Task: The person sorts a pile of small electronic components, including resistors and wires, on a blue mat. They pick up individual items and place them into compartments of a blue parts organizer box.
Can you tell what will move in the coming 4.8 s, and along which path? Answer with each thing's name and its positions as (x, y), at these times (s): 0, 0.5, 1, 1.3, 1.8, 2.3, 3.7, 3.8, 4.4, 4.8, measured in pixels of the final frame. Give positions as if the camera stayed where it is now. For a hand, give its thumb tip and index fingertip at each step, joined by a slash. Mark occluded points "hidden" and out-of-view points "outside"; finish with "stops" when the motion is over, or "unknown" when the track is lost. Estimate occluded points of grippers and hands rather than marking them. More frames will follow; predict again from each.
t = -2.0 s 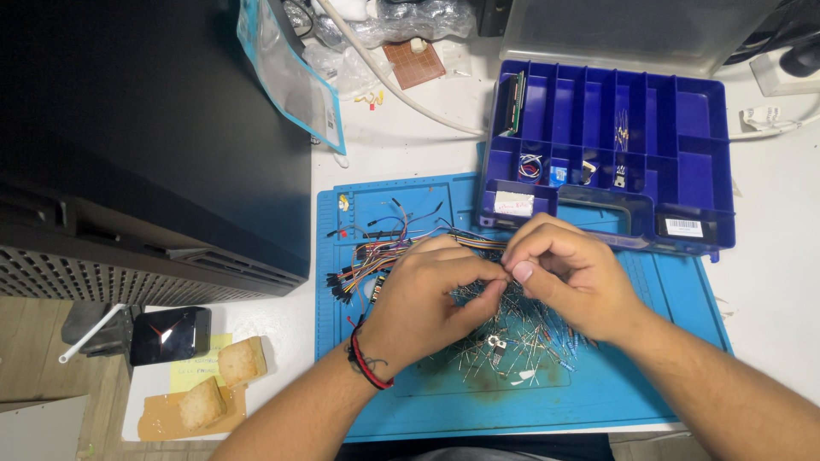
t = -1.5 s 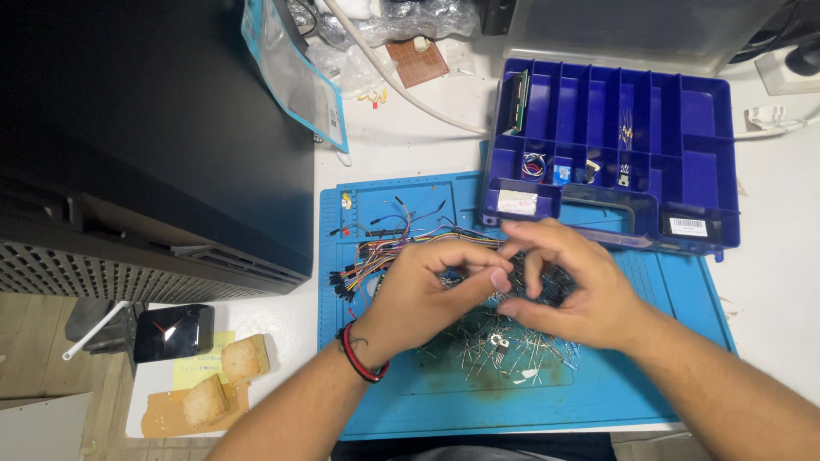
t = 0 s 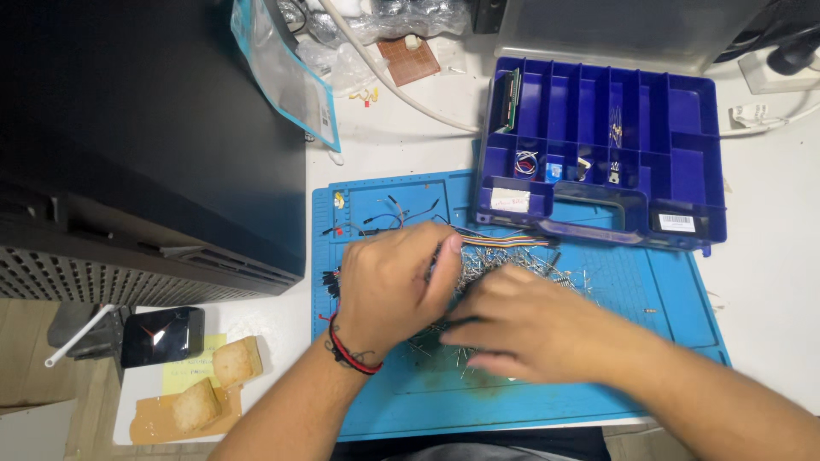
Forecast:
small resistor with wire leads: hidden hidden hidden hidden (485, 241) (485, 242) (503, 262) (503, 263) (506, 266) (508, 272)
left hand: (449, 239)/(448, 253) (413, 217)/(421, 225) (436, 228)/(448, 234) (448, 235)/(451, 246) (479, 255)/(484, 229) (482, 252)/(485, 221) (492, 265)/(497, 260) (492, 262)/(499, 260) (496, 265)/(507, 260) (496, 271)/(510, 267)
right hand: (466, 367)/(445, 343) (457, 352)/(457, 318) (478, 299)/(477, 267) (484, 290)/(479, 263) (504, 268)/(487, 238) (512, 275)/(515, 218) (512, 261)/(515, 259) (514, 263)/(516, 260) (511, 268)/(515, 265) (509, 276)/(516, 273)

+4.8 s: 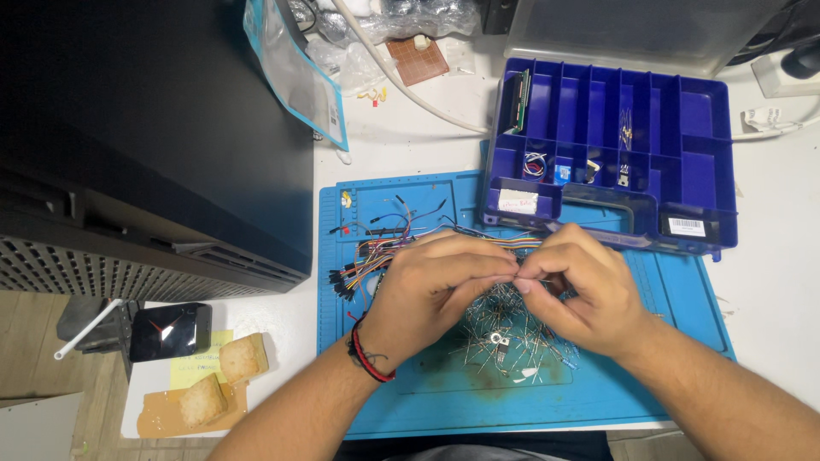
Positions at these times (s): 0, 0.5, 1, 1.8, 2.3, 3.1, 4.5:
left hand: (504, 272)/(519, 269) (504, 273)/(517, 272) (507, 277)/(519, 272) (500, 270)/(511, 268) (510, 280)/(519, 272) (506, 278)/(507, 272) (455, 224)/(467, 210)
right hand: (517, 277)/(524, 275) (519, 280)/(520, 275) (520, 276)/(524, 271) (521, 265)/(522, 264) (525, 269)/(529, 267) (525, 269)/(525, 269) (484, 292)/(477, 278)

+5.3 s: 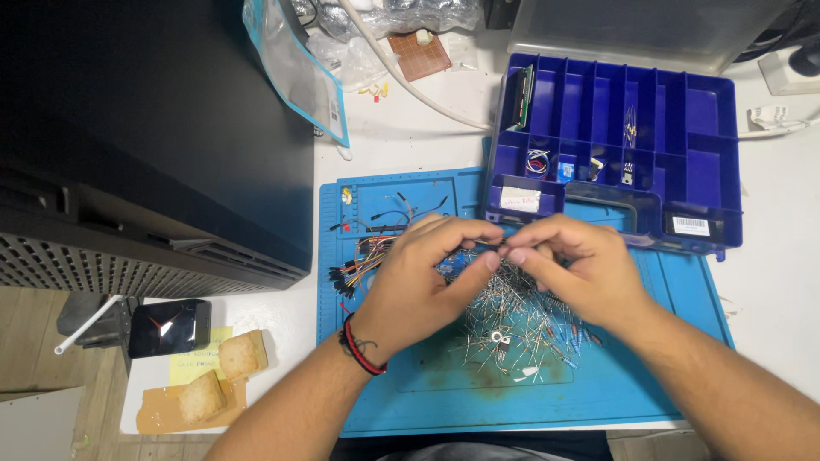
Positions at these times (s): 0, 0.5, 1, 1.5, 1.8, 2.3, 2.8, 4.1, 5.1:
small resistor with wire leads: (502, 247) (517, 266) (510, 266) (509, 264) (508, 267) (508, 259) (519, 271) (652, 115) hidden
left hand: (494, 255)/(503, 233) (508, 270)/(518, 263) (496, 262)/(507, 258) (498, 264)/(504, 258) (499, 265)/(505, 262) (499, 266)/(501, 260) (512, 277)/(512, 266) (494, 249)/(495, 248) (505, 287)/(497, 269)
right hand: (516, 254)/(510, 242) (517, 263)/(523, 253) (520, 259)/(518, 262) (517, 261)/(512, 261) (519, 260)/(510, 264) (527, 269)/(535, 243) (518, 270)/(525, 272) (661, 132)/(660, 125) (520, 262)/(519, 260)

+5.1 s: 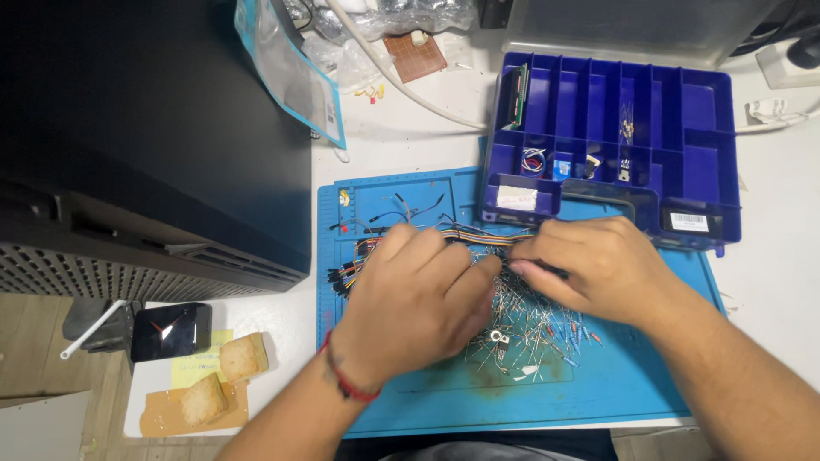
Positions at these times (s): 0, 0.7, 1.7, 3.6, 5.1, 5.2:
square piece of toast: (205, 401) (205, 401) hidden outside (205, 410) (205, 410)
left hand: (499, 286)/(491, 268) (208, 446)/(129, 400) unknown

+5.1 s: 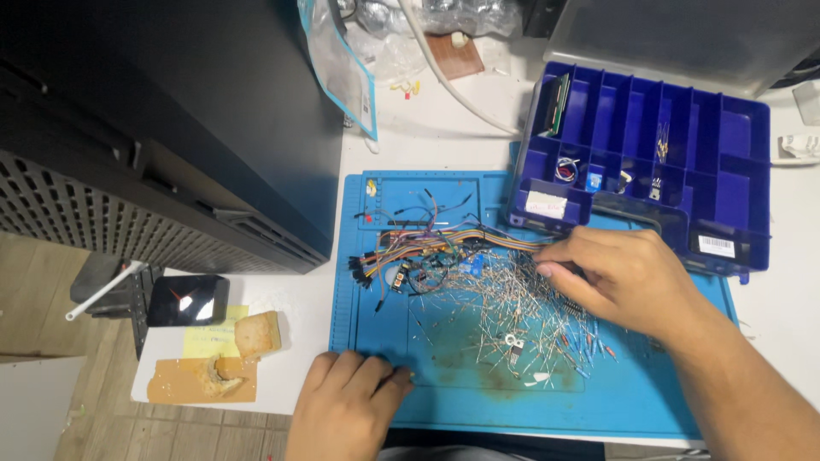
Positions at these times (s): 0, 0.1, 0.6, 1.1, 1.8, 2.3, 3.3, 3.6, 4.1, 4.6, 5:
left hand: (411, 378)/(402, 369) (409, 374)/(403, 369) (402, 378)/(401, 387) outside (523, 315)/(482, 314) (495, 238)/(467, 259) (518, 263)/(523, 259) (515, 255)/(497, 265) (521, 272)/(533, 235) (530, 274)/(525, 267) (526, 272)/(524, 260)
right hand: (546, 265)/(541, 262) (546, 264)/(539, 261) (546, 266)/(539, 263) (547, 263)/(540, 260) (529, 294)/(522, 277) (520, 298)/(520, 282) (538, 270)/(534, 262) (539, 266)/(538, 261) (535, 266)/(535, 262) (541, 271)/(540, 269) (546, 260)/(538, 258)

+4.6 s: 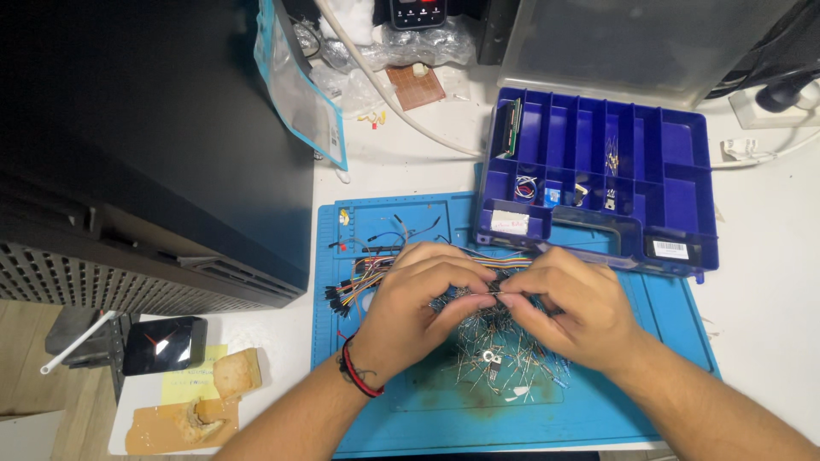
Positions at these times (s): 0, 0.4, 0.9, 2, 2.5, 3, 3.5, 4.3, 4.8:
small resistor with wire leads: (496, 292) (497, 287) (632, 142) hidden hidden hidden hidden hidden hidden
small blue block component: (447, 287) (447, 287) (447, 287) (447, 287) hidden hidden hidden hidden (478, 272)
left hand: (492, 298)/(486, 291) (488, 296)/(485, 285) (472, 273)/(441, 314) (409, 250)/(439, 242) (413, 258)/(439, 245) (412, 258)/(440, 245) (410, 257)/(438, 243) (411, 257)/(437, 243) (470, 279)/(467, 257)
right hand: (504, 294)/(503, 292) (507, 283)/(499, 281) (638, 157)/(637, 152) (475, 298)/(471, 290) (462, 287)/(464, 293) (458, 293)/(459, 287) (453, 306)/(447, 290) (456, 295)/(457, 297) (486, 262)/(474, 258)

